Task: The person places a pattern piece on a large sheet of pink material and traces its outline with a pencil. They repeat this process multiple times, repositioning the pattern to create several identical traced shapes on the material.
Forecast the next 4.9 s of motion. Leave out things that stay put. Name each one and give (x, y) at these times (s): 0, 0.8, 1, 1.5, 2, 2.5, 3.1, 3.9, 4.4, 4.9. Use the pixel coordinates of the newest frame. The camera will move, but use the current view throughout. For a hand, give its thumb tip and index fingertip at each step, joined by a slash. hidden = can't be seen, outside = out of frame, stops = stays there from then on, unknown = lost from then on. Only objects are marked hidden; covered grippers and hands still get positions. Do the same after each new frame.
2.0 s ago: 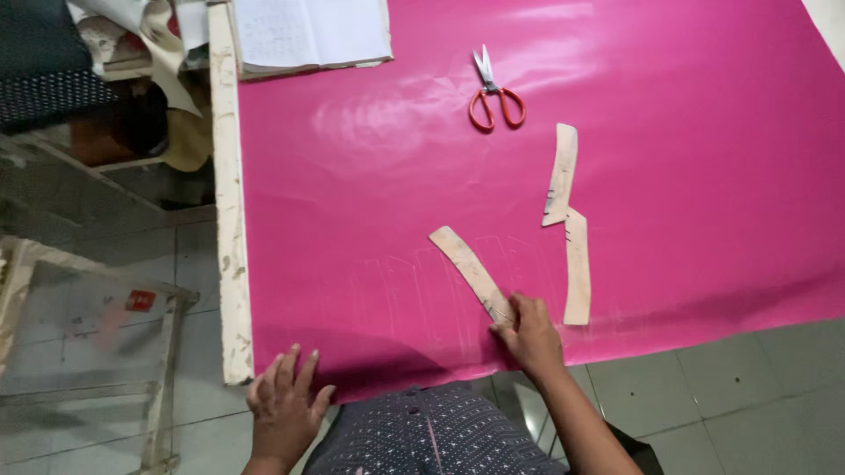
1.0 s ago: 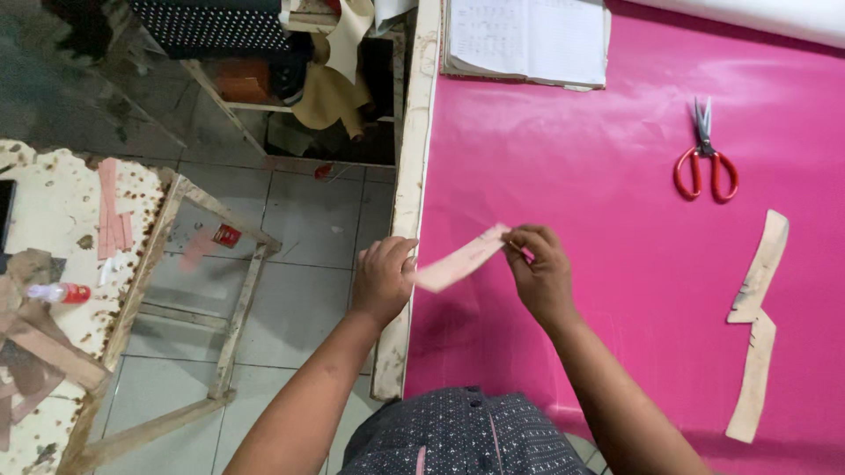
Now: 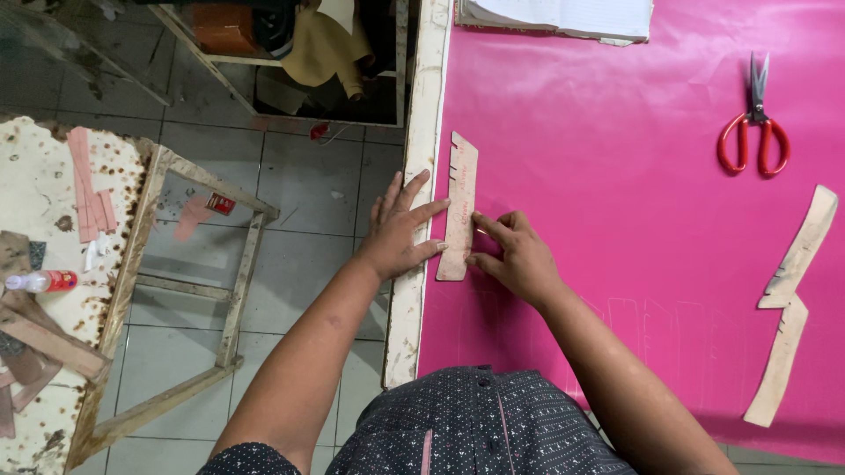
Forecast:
thin marking pencil: (481, 232) (478, 234) (480, 235) (477, 235) (477, 235) (477, 236) (476, 218) (475, 191) (446, 248) (440, 250)
left hand: (444, 250)/(448, 204) (443, 250)/(446, 206) (442, 251)/(446, 211) (440, 249)/(444, 212) (442, 248)/(445, 212) (441, 248)/(444, 210) (441, 249)/(444, 210) (476, 262)/(470, 234) (500, 268)/(485, 248) (498, 275)/(498, 250)
right hand: (469, 259)/(476, 213) (467, 261)/(474, 217) (467, 261)/(473, 217) (467, 261)/(472, 217) (466, 262)/(471, 217) (466, 261)/(471, 216) (466, 261)/(470, 216) (477, 199)/(475, 191) (435, 260)/(440, 252) (435, 257)/(435, 251)

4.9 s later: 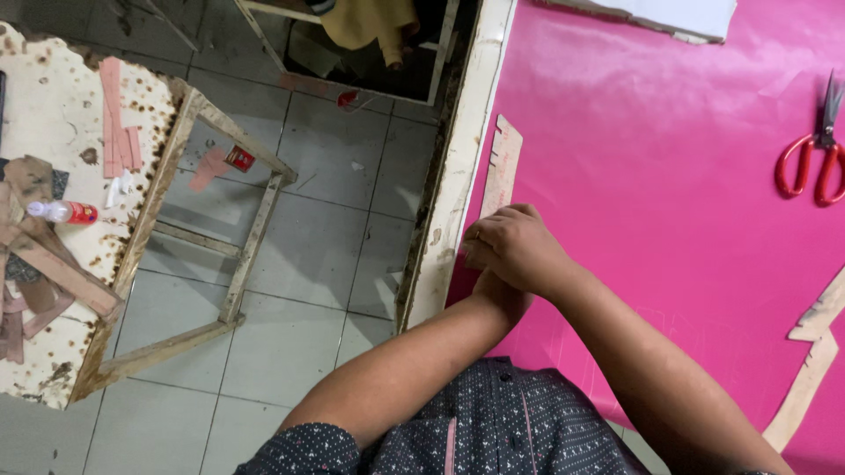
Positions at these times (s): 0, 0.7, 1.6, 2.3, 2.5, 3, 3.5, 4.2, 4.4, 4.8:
notched beige cardboard pattern piece: (498, 183) (501, 183) (502, 177) (501, 176) (500, 177) (500, 188) (498, 193) (496, 191) (454, 167) (527, 255)
thin marking pencil: (475, 237) (518, 146) (518, 124) (527, 102) (530, 103) (541, 161) (506, 272) (536, 265) (556, 256) hidden
left hand: (525, 270)/(529, 245) (516, 231)/(502, 201) (501, 232)/(495, 223) (494, 237)/(495, 208) (496, 236)/(495, 219) (473, 252)/(495, 214) (476, 251)/(495, 212) (497, 258)/(482, 191) (461, 233)/(431, 194) (481, 205)/(492, 209)
right hand: (470, 244)/(470, 238) (507, 152)/(507, 148) (506, 124)/(508, 123) (514, 101)/(514, 102) (519, 106)/(519, 106) (533, 164)/(533, 161) (506, 278)/(507, 275) (543, 257)/(532, 257) (560, 259)/(546, 249) (564, 258)/(543, 266)

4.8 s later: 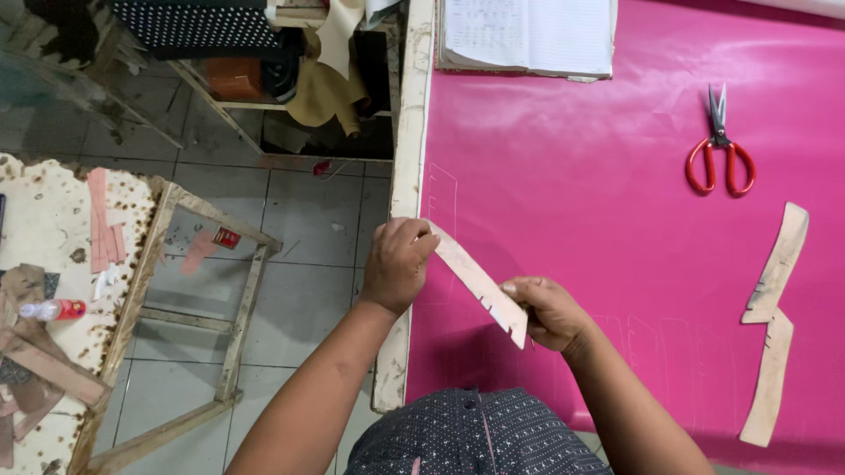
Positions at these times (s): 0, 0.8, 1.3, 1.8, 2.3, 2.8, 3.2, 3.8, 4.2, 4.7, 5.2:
notched beige cardboard pattern piece: (477, 281) (475, 237) (475, 235) (475, 236) (476, 235) (476, 235) (477, 234) (476, 233) (477, 217) (479, 214) (478, 226)
thin marking pencil: hidden hidden hidden hidden hidden hidden hidden (480, 224) (474, 239) (464, 242) (471, 155)
left hand: (424, 242)/(435, 245) (462, 282)/(464, 234) (461, 281)/(464, 234) (462, 282)/(464, 233) (463, 281)/(464, 233) (464, 281)/(465, 233) (460, 278)/(475, 262) (481, 291)/(477, 256) (480, 296)/(481, 267) (480, 300)/(477, 282) (474, 287)/(467, 250)
right hand: (514, 279)/(498, 289) (489, 281)/(491, 254) (486, 291)/(489, 252) (486, 291)/(489, 251) (487, 290)/(489, 251) (487, 290)/(490, 251) (491, 291)/(490, 255) (472, 222)/(475, 215) (468, 242)/(469, 244) (456, 243)/(462, 243) (460, 160)/(464, 158)

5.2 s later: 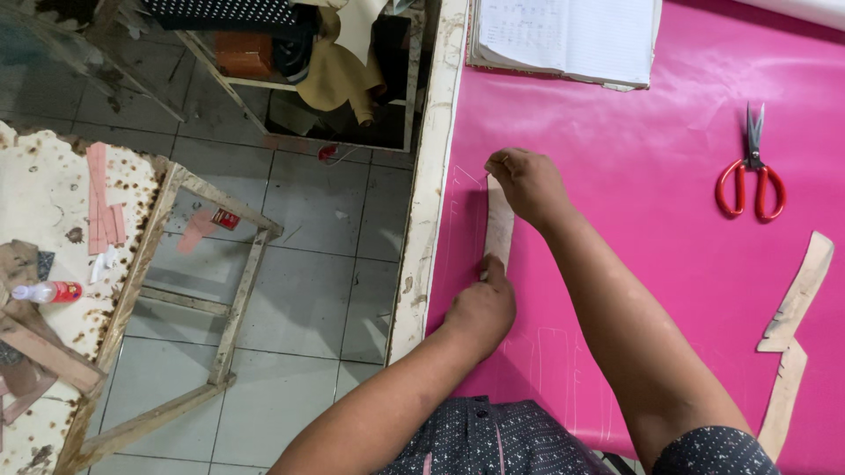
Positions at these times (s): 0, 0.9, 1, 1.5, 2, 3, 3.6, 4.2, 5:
notched beige cardboard pattern piece: (499, 235) (499, 236) (499, 236) (500, 244) (499, 243) (499, 242) (499, 241) (492, 243) (555, 281)
thin marking pencil: (499, 162) (529, 204) (525, 246) (514, 306) (488, 320) (499, 279) (496, 265) (521, 249) hidden
left hand: (490, 298)/(486, 260) (490, 285)/(490, 277) (492, 289)/(491, 281) (491, 298)/(495, 242) (488, 288)/(494, 246) (479, 251)/(492, 249) (482, 249)/(493, 246) (480, 278)/(483, 220) (492, 287)/(492, 230)
right hand: (488, 166)/(491, 165) (523, 203)/(525, 202) (521, 244)/(523, 243) (513, 311)/(515, 306) (490, 325)/(490, 318) (499, 283)/(500, 277) (493, 270)/(497, 263) (505, 253)/(504, 252) (560, 352)/(573, 297)

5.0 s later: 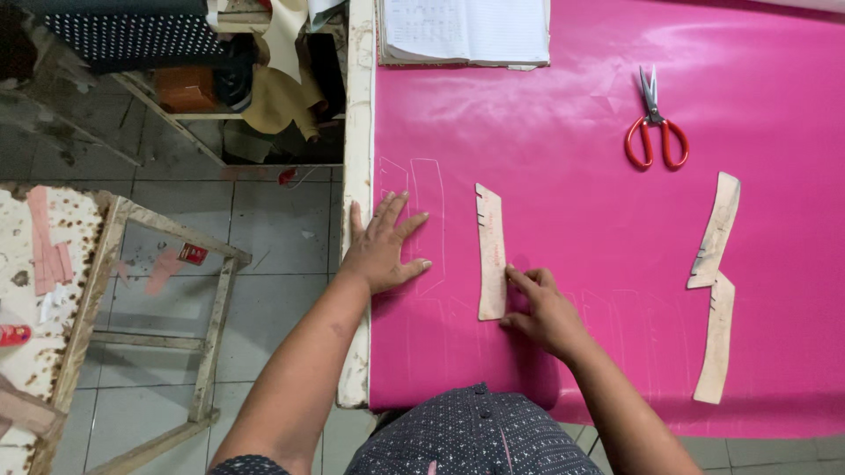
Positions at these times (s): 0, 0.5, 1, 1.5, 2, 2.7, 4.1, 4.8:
notched beige cardboard pattern piece: (491, 252) (463, 229) (463, 228) (463, 227) (463, 226) (464, 226) (464, 221) (465, 212)
left hand: (430, 265)/(424, 213) (454, 277)/(448, 227) (454, 274)/(450, 226) (451, 265)/(448, 226) (454, 266)/(450, 225) (454, 269)/(450, 225) (502, 289)/(497, 271) (500, 291)/(498, 267)
right hand: (505, 318)/(510, 265) (483, 284)/(480, 242) (483, 282)/(481, 243) (479, 284)/(482, 241) (478, 284)/(482, 240) (477, 284)/(481, 240) (447, 263)/(451, 260) (455, 249)/(453, 251)

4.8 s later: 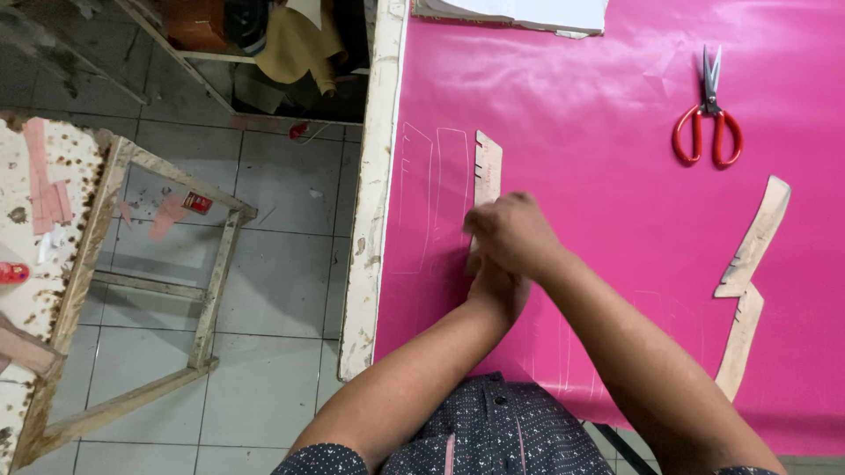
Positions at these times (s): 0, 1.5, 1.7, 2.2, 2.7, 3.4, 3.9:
thin marking pencil: hidden (490, 131) (489, 124) (501, 122) (520, 167) (500, 278) (478, 279)
left hand: (513, 276)/(513, 251) (498, 237)/(479, 209) (497, 238)/(482, 216) (497, 237)/(482, 209) (473, 251)/(489, 215) (475, 256)/(482, 220) (476, 255)/(482, 219)
right hand: (473, 230)/(471, 231) (485, 131)/(489, 130) (481, 124)/(484, 123) (492, 122)/(496, 122) (511, 165)/(512, 161) (500, 282)/(502, 279) (476, 283)/(479, 278)

